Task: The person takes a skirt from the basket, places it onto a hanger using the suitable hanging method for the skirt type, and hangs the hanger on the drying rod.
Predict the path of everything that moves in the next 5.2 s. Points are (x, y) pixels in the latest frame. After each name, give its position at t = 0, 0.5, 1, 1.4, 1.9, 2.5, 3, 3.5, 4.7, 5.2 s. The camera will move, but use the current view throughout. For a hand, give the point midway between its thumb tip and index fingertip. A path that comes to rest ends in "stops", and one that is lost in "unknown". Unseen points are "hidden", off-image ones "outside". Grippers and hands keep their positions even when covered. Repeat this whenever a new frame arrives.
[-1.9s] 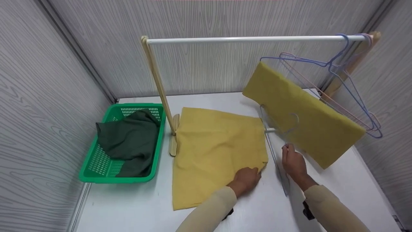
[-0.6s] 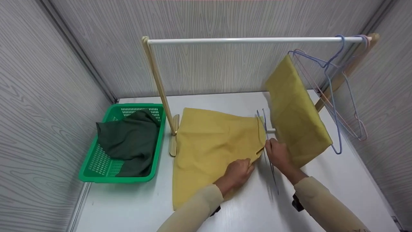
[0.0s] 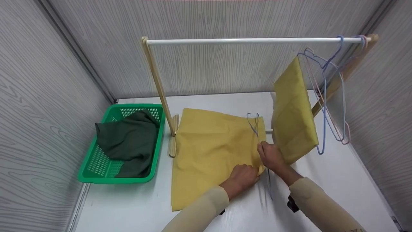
light blue wire hanger: (261, 146) (255, 145) (251, 150) (249, 150) (251, 151) (253, 153) (255, 154) (252, 154) (256, 158) (259, 160)
left hand: (252, 171) (254, 175) (242, 169) (237, 142) (239, 138) (244, 140) (246, 142) (243, 140) (247, 143) (253, 145)
right hand: (258, 144) (251, 144) (248, 152) (246, 152) (252, 150) (258, 157) (257, 154) (249, 149) (247, 148) unknown

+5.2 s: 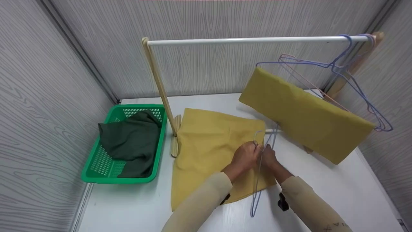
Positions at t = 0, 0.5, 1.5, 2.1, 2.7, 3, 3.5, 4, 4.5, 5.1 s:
yellow skirt: hidden hidden (219, 158) (221, 158) (225, 160) (225, 160) (225, 160) (224, 160) (225, 160) (228, 161)
light blue wire hanger: (261, 161) (260, 160) (250, 155) (247, 156) (237, 156) (238, 156) (239, 155) (234, 155) (228, 154) (230, 152)
left hand: (255, 145) (255, 144) (242, 139) (244, 141) (235, 139) (240, 137) (240, 140) (234, 142) (227, 141) (228, 141)

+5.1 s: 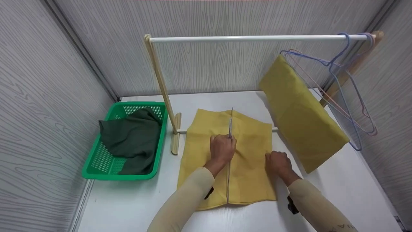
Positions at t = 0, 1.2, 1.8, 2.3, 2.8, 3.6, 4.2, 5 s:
yellow skirt: (229, 158) (226, 159) (229, 148) (250, 125) (277, 100) (307, 111) (308, 114) (304, 111)
light blue wire hanger: (230, 150) (232, 142) (243, 134) (266, 109) (308, 76) (338, 83) stops
left hand: (228, 138) (228, 130) (198, 132) (160, 140) (158, 143) (158, 144) (143, 141) (145, 153)
right hand: (266, 154) (233, 159) (244, 146) (267, 123) (307, 93) (337, 101) (355, 94) (353, 104)

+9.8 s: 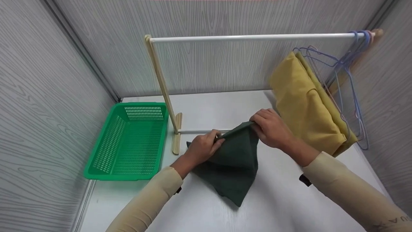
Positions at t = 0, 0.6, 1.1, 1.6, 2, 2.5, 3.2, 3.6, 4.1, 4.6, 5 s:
dark green skirt: (232, 161) (244, 149) (242, 139) (237, 144) (235, 153) (236, 157) (244, 153) (245, 154) (250, 149) (253, 140) (239, 136)
left hand: (219, 136) (201, 144) (193, 132) (194, 128) (210, 136) (228, 132) (222, 130) (227, 136) (219, 141) (196, 138) (179, 122)
right hand: (248, 120) (274, 96) (287, 102) (291, 119) (275, 128) (233, 136) (240, 126) (236, 127) (249, 116) (268, 105) (272, 102)

